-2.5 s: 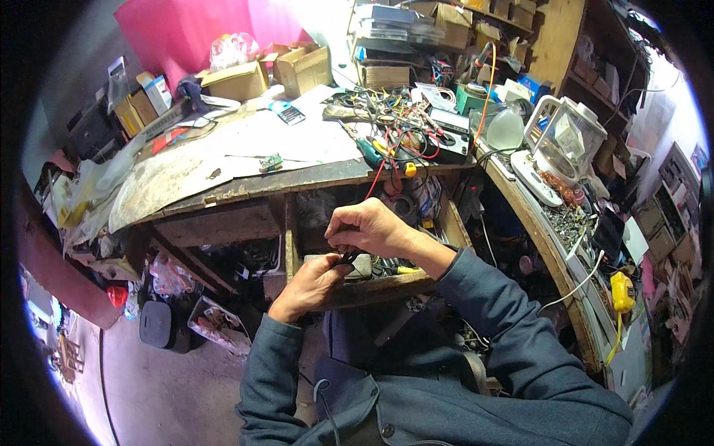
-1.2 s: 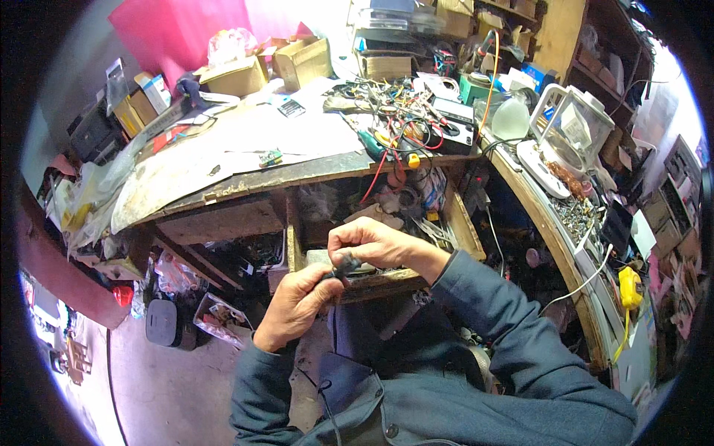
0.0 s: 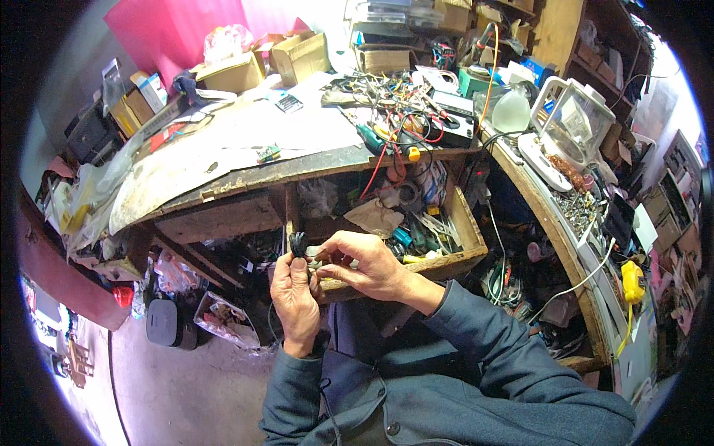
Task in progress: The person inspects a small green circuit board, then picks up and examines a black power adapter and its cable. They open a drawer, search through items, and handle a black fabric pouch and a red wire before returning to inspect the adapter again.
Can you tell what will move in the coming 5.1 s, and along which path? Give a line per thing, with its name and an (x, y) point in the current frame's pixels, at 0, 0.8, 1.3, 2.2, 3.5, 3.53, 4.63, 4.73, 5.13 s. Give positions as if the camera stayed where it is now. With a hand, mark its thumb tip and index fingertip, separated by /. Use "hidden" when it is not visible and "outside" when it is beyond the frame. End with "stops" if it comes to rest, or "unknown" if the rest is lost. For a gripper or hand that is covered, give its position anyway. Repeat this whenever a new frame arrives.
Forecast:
small coiled black cable: (298, 244) (314, 259) (319, 260) (319, 277) (336, 262) (336, 260) (358, 296) (373, 299) (426, 323)
left hand: (298, 259)/(307, 257) (313, 271)/(320, 264) (316, 271)/(325, 266) (334, 288)/(321, 269) (330, 275)/(332, 264) (332, 276)/(332, 261) (343, 263)/(345, 277) (357, 269)/(356, 280) (427, 315)/(420, 311)
right hand: (322, 271)/(323, 255) (328, 263)/(327, 268) (329, 268)/(326, 265) (343, 273)/(338, 270) (349, 285)/(341, 274) (350, 282)/(342, 271) (375, 306)/(374, 290) (390, 314)/(388, 292) (433, 335)/(433, 326)

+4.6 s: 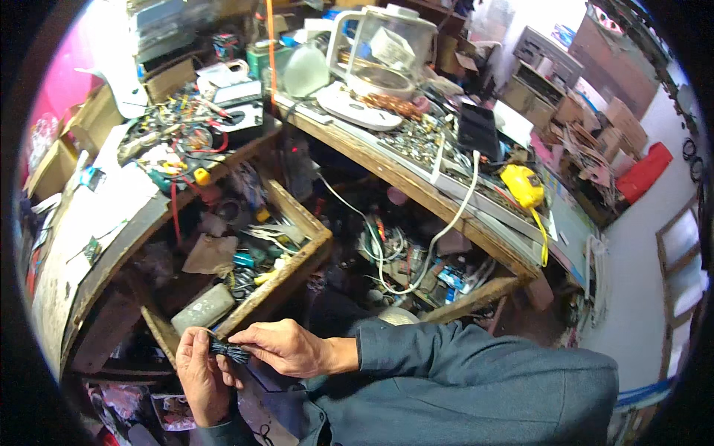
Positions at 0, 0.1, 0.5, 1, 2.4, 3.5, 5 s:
small coiled black cable: (228, 351) (244, 346) (313, 335) hidden hidden hidden hidden
left hand: (196, 327)/(208, 337) (213, 325)/(220, 334) (306, 331)/(298, 329) (221, 302)/(218, 307) (221, 305)/(218, 308) (233, 299)/(231, 306) (230, 300)/(227, 304)
right hand: (249, 353)/(235, 339) (268, 351)/(251, 333) (330, 341)/(324, 332) (429, 305)/(427, 307) (428, 232)/(428, 229) (419, 279)/(419, 280) (341, 299)/(347, 296)

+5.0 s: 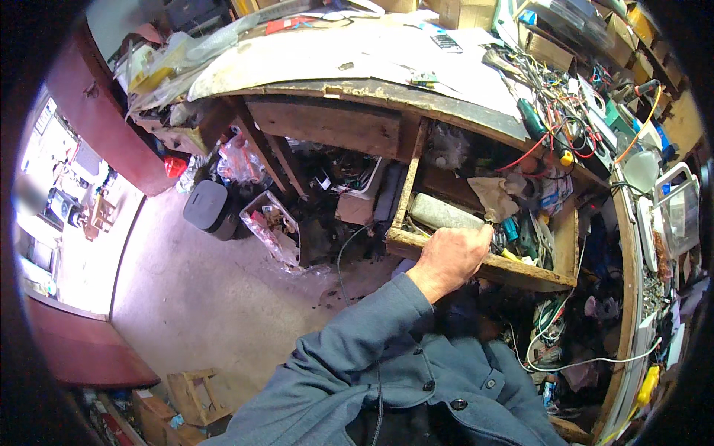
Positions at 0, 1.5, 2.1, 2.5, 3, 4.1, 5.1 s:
right hand: (478, 317)/(483, 319) (475, 306)/(487, 314) (511, 244)/(523, 262) (499, 242)/(516, 250) stops

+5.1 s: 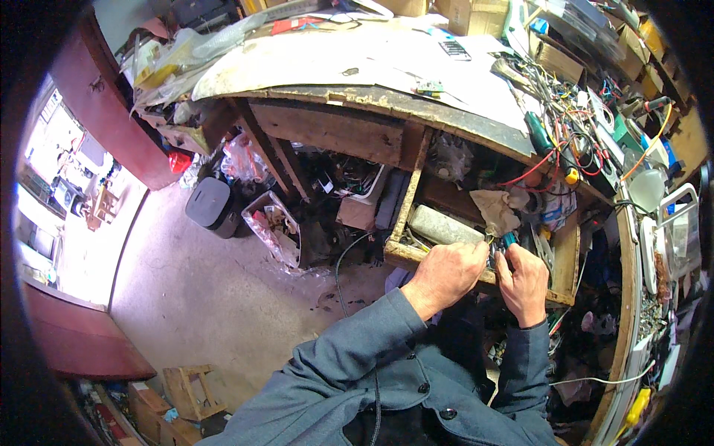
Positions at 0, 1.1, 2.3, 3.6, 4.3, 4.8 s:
wooden drawer of tools: (488, 223) (488, 223) (497, 237) (503, 200) (491, 205) (490, 204)
left hand: (482, 259)/(475, 257) (481, 259)/(475, 255) (454, 280)/(458, 252) (464, 193)/(461, 173) (446, 200)/(465, 174) (444, 199)/(461, 176)
right hand: (499, 254)/(512, 264) (499, 254)/(511, 264) (493, 261)/(503, 271) (504, 207)/(514, 211) (480, 343)/(481, 347) (478, 343)/(479, 347)

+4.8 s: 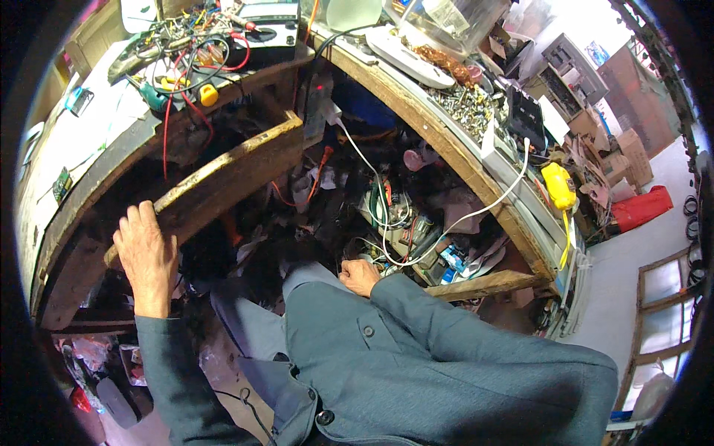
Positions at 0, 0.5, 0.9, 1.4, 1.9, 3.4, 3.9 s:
wooden drawer of tools: (209, 184) (209, 182) (209, 184) (214, 173) (224, 177) (242, 191) (242, 192)
left hand: (161, 237)/(148, 209) (165, 238)/(147, 202) (165, 238)/(147, 204) (220, 197)/(198, 180) (220, 211)/(199, 189) (204, 233)/(189, 196) (204, 234)/(192, 198)
right hand: (343, 275)/(348, 274) (343, 274)/(349, 274) (342, 275)/(348, 275) (317, 246)/(316, 240) (304, 207)/(307, 206) (301, 194)/(304, 193) (302, 185)/(306, 185)

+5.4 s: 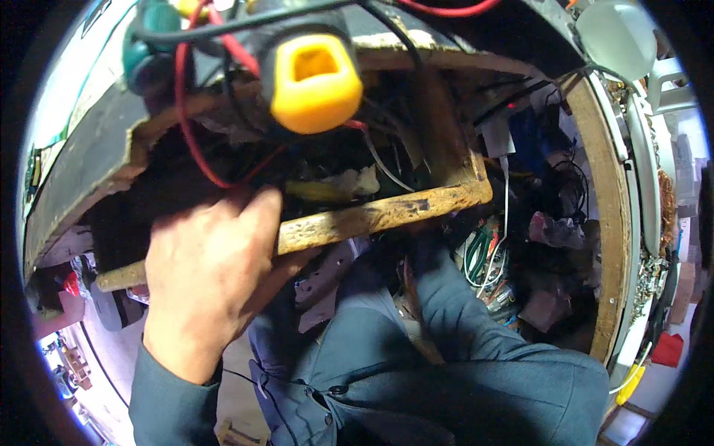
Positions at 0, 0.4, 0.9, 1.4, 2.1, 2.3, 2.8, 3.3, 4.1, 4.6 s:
wooden drawer of tools: (307, 212) (281, 217) (271, 192) (248, 292) (235, 314) stops
black power adapter with wrapped cable: hidden hidden (422, 346) (433, 391) (302, 357) (296, 360) (308, 347) (308, 353) (233, 344) (241, 344)
left hand: (282, 267)/(259, 212) (299, 243)/(275, 211) (298, 206)/(270, 186) (326, 334)/(297, 336) (238, 331)/(240, 306) (234, 325)/(223, 290) (256, 319)/(245, 283) (257, 331)/(262, 315) (251, 378)/(212, 280) (218, 347)/(208, 288)
right hand: (397, 191)/(399, 189) (396, 235)/(386, 233) (445, 337)/(421, 322) (465, 421)/(459, 339) (336, 406)/(291, 324) (308, 413)/(279, 334) (304, 410)/(290, 337) (306, 417)/(301, 337) (257, 360)/(222, 345) (284, 353)/(260, 365)

